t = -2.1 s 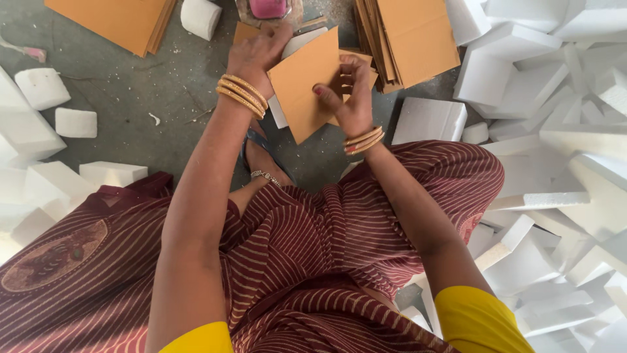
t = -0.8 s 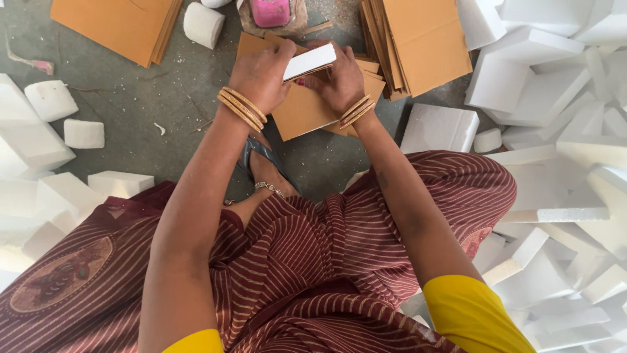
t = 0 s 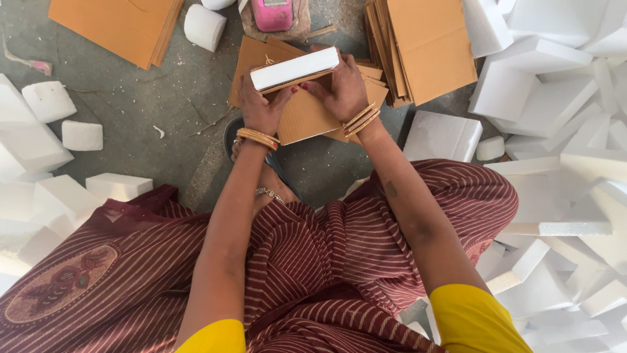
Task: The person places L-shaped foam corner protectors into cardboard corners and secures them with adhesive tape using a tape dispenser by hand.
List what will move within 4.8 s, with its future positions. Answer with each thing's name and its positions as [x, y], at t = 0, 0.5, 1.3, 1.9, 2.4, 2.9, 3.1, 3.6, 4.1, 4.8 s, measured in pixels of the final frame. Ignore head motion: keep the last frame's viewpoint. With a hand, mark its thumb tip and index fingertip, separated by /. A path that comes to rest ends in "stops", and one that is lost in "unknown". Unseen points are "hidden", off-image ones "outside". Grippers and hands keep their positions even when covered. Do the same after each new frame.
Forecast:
white L-shaped foam corner protector: [296, 76] [293, 75] [299, 70] [301, 66] [300, 64] [299, 55] [301, 55] [302, 55] [300, 63] [298, 65]
folded brown cardboard liner: [304, 110] [299, 109] [294, 107] [297, 104] [301, 99] [293, 102] [293, 101] [296, 98] [298, 104] [300, 102]
left hand: [295, 88]/[263, 65] [298, 90]/[260, 67] [273, 80]/[275, 47] [283, 79]/[272, 36] [284, 78]/[272, 52] [275, 66]/[270, 37] [276, 69]/[270, 40] [283, 72]/[272, 44] [295, 79]/[274, 44] [296, 82]/[277, 54]
right hand: [303, 83]/[313, 51] [304, 87]/[316, 55] [298, 82]/[310, 57] [302, 80]/[310, 55] outside [307, 88]/[307, 86] [304, 88]/[306, 87] [301, 77]/[327, 42] [298, 78]/[308, 55] [286, 17]/outside

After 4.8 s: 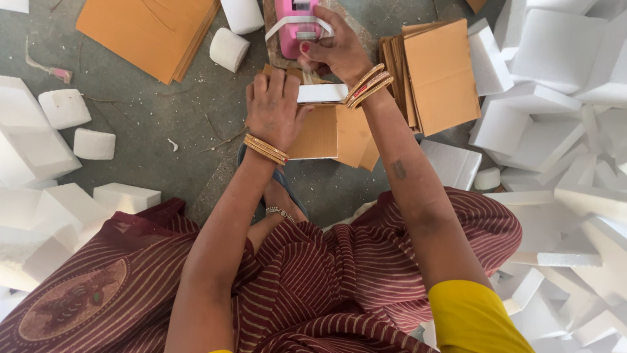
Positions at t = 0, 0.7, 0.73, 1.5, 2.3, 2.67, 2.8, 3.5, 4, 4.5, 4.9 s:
white L-shaped foam corner protector: [313, 96] [317, 109] [317, 110] [316, 114] [319, 101] [302, 100] [288, 84] [309, 101] [315, 95] [314, 90] [319, 81]
folded brown cardboard liner: [313, 131] [316, 136] [316, 137] [314, 144] [313, 138] [303, 136] [299, 115] [308, 126] [315, 121] [314, 118] [312, 113]
left hand: [310, 111]/[295, 85] [308, 111]/[298, 95] [308, 111]/[298, 95] [311, 116]/[299, 97] [292, 112]/[293, 83] [284, 113]/[270, 87] [271, 108]/[239, 88] [341, 169]/[333, 165] [302, 100]/[295, 65] [303, 100]/[292, 68] [301, 89]/[294, 65]
right hand: [304, 48]/[313, 10] [308, 79]/[318, 35] [307, 79]/[317, 35] [316, 88]/[330, 42] [309, 117]/[321, 83] [307, 119]/[336, 81] [314, 126]/[342, 86] [336, 106]/[328, 70] [325, 103]/[315, 71] [307, 7]/[313, 18] [319, 117]/[321, 111]

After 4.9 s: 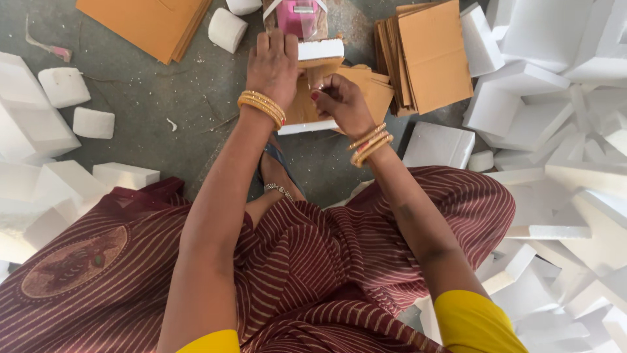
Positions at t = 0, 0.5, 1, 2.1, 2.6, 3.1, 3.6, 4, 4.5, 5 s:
white L-shaped foam corner protector: [313, 61] [313, 59] [314, 75] [312, 79] [315, 94] [315, 95] [306, 87] [293, 83] [305, 76] [306, 65]
folded brown cardboard liner: [308, 92] [309, 94] [309, 104] [310, 105] [312, 113] [312, 117] [306, 107] [309, 110] [310, 101] [307, 88]
left hand: [297, 69]/[289, 44] [298, 72]/[290, 45] [289, 76]/[289, 56] [289, 77]/[290, 59] [292, 90]/[297, 69] [297, 94]/[298, 68] [285, 94]/[274, 65] [294, 136]/[263, 70] [291, 84]/[281, 51] [296, 77]/[281, 40]
right hand: [314, 95]/[316, 90] [312, 72]/[331, 76] [310, 88]/[332, 55] [298, 27]/[298, 24] [308, 72]/[311, 25] [321, 69]/[324, 33] [321, 112]/[327, 97] [325, 96]/[328, 62] [326, 70]/[325, 46] outside

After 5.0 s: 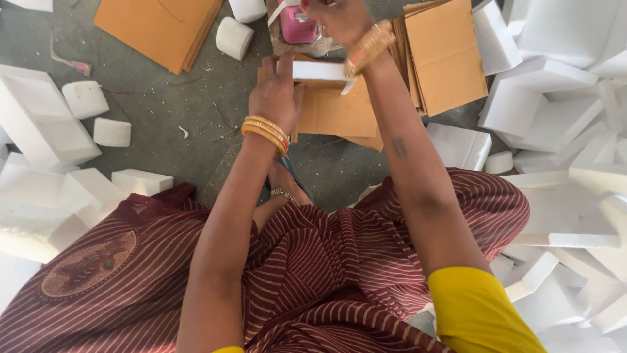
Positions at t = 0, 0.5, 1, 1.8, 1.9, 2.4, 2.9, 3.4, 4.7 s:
white L-shaped foam corner protector: [313, 74] [319, 55] [320, 59] [315, 78] [315, 76] [317, 75] [317, 90] [321, 108] [368, 137]
folded brown cardboard liner: [315, 96] [319, 80] [320, 82] [315, 90] [316, 88] [317, 87] hidden hidden [325, 159]
left hand: [304, 85]/[288, 51] [304, 63]/[293, 37] [304, 75]/[296, 44] [305, 92]/[296, 60] [305, 91]/[297, 57] [306, 90]/[298, 60] [308, 103]/[299, 75] [308, 116]/[306, 91] [325, 168]/[342, 104]
right hand: [308, 2]/[309, 4] [322, 83]/[324, 85] [319, 85]/[341, 85] [308, 30]/[313, 2] [308, 31]/[312, 2] [308, 32]/[311, 2] [316, 56]/[322, 14] [318, 84]/[328, 31] [400, 96]/[390, 71]

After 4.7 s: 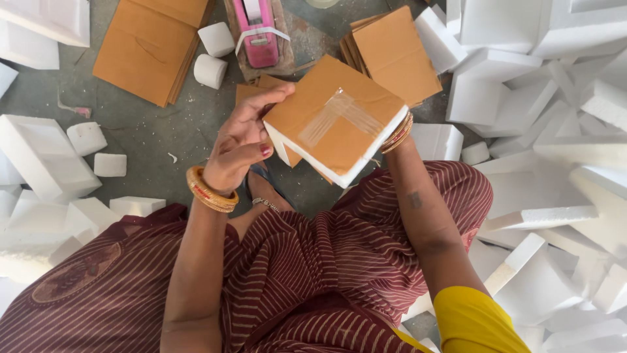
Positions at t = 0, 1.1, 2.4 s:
white L-shaped foam corner protector: [328, 132] [356, 127] [316, 114]
folded brown cardboard liner: [293, 156] [324, 166] [326, 144]
left hand: [271, 149]/[279, 95] [258, 99]/[292, 93] [287, 93]/[296, 81]
right hand: [363, 100]/[353, 80] [346, 115]/[323, 84] [323, 114]/[307, 111]

